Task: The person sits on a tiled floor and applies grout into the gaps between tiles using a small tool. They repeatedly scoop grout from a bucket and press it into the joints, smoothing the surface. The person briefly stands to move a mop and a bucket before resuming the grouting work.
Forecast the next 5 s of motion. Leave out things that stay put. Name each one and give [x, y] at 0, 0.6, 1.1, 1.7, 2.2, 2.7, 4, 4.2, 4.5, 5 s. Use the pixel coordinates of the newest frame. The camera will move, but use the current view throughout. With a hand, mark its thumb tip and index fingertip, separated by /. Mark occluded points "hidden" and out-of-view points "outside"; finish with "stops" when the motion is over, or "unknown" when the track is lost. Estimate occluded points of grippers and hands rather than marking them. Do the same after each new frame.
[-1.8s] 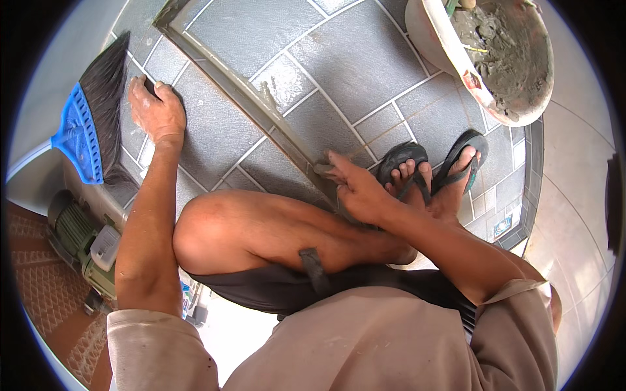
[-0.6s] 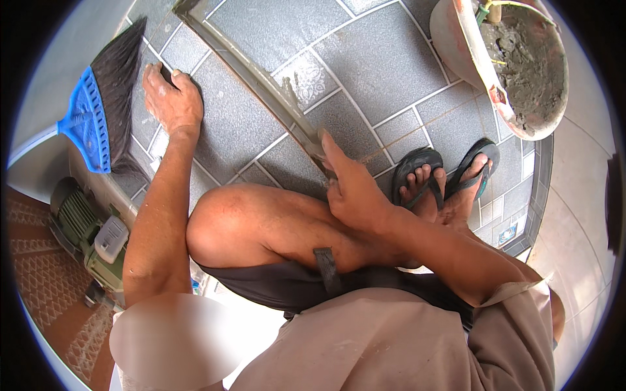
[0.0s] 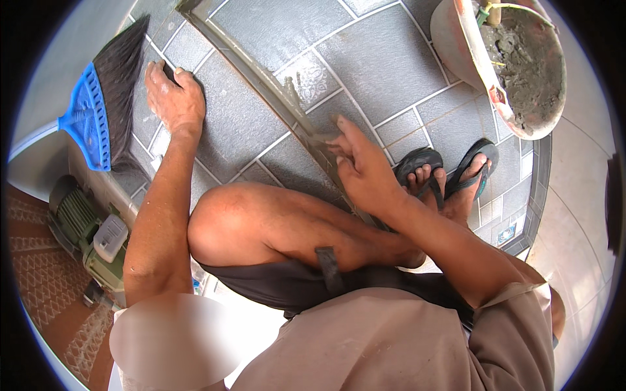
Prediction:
lump of grey grout: hidden hidden hidden hidden hidden hidden outside outside outside [429, 389]
left hand: [181, 69]/[160, 59] [181, 69]/[160, 61] [182, 68]/[162, 59] [180, 75]/[160, 66] [188, 78]/[157, 70] [194, 60]/[172, 54] [382, 113]/[363, 118] [379, 108]/[366, 110] [357, 121]/[343, 120] [350, 110]/[334, 95]
right hand: [342, 160]/[337, 117] [362, 184]/[351, 141] [352, 202]/[342, 165] [518, 85]/[505, 81] [494, 86]/[491, 75] [533, 61]/[531, 50] outside outside outside outside/[431, 390]

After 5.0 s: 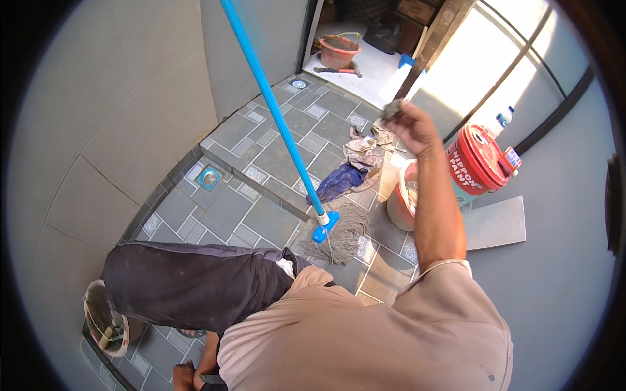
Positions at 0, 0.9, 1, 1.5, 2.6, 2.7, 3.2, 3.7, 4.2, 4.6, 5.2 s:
lump of grey grout: [392, 110] [105, 319] [138, 348] [183, 368] [194, 384] [194, 384] [200, 383] [196, 384] [192, 384] outside hidden
left hand: [189, 361]/[189, 367] [158, 365]/[171, 375] outside outside outside unknown
right hand: [403, 102]/[393, 105] [102, 322]/[102, 318] [133, 347]/[136, 347] [179, 364]/[182, 364] [197, 379]/[188, 380] [196, 377]/[189, 380] [200, 377]/[200, 383] [200, 381]/[201, 389] [193, 387]/[193, 388] [195, 388]/outside [195, 372]/[196, 376]

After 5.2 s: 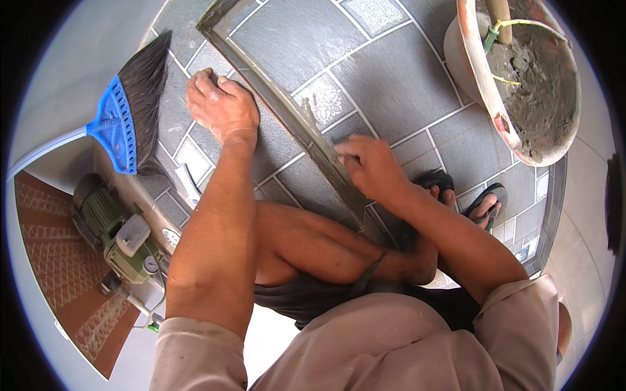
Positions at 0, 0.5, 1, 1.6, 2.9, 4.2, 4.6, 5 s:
right hand: [348, 161]/[337, 152] [322, 154]/[302, 134] [323, 140]/[305, 119] [300, 111]/[278, 99] [284, 102]/[273, 90] [335, 103]/[320, 96] [336, 145]/[332, 140] [287, 101]/[263, 91]

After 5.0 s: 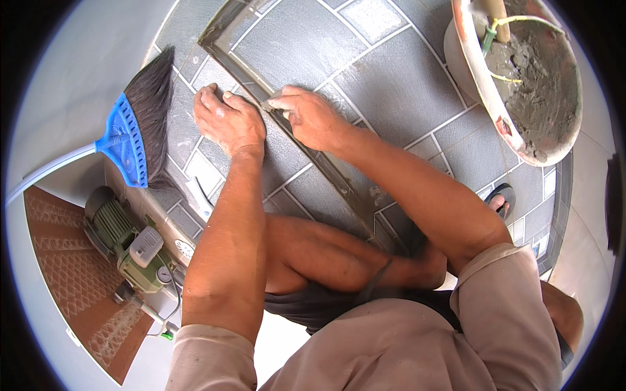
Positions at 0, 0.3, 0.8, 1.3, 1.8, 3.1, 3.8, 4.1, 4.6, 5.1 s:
right hand: [292, 113]/[269, 104] [336, 164]/[310, 154] [381, 226]/[361, 220] [384, 229]/[366, 211] [372, 222]/[351, 205] [352, 210]/[339, 192] [316, 142]/[291, 125] [314, 123]/[288, 107] [326, 153]/[296, 130] [494, 132]/[473, 119]

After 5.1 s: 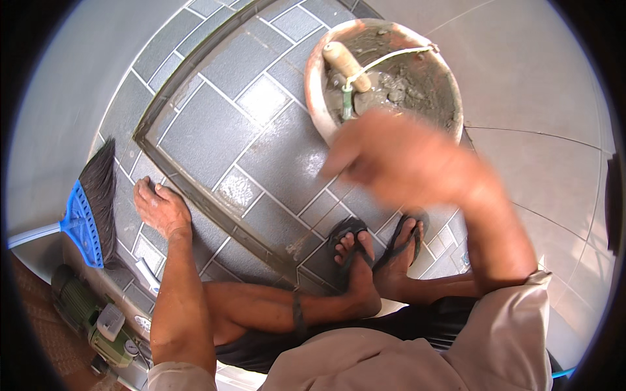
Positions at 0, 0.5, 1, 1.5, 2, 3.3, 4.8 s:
lump of grey grout: hidden hidden hidden hidden [387, 91] [168, 164] [142, 135]
left hand: [160, 185]/[146, 177] [159, 185]/[146, 177] [161, 185]/[146, 177] [165, 183]/[151, 175] [165, 184]/[151, 176] [167, 187]/[153, 179] [125, 187]/[115, 173]
right hand: [352, 177]/[333, 174] [388, 141]/[371, 137] [384, 141]/[366, 138] [385, 142]/[369, 139] [376, 106]/[385, 109] [172, 165]/[165, 157] [160, 139]/[147, 131]

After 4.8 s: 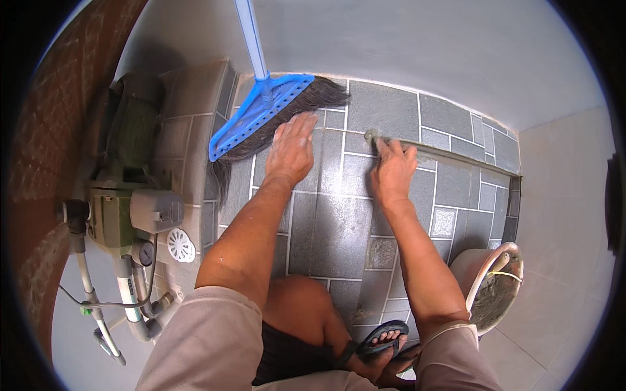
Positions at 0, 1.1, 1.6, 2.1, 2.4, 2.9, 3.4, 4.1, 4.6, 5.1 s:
lump of grey grout: [372, 136] [359, 127] [343, 129] [343, 129] [376, 135] [333, 125] [321, 127] hidden hidden hidden
right hand: [382, 161]/[378, 139] [374, 149]/[358, 131] [351, 152]/[340, 131] [358, 149]/[343, 130] [384, 151]/[375, 136] [344, 135]/[334, 126] [334, 144]/[323, 129] [341, 176]/[324, 157] [339, 178]/[325, 161] [361, 150]/[348, 128]

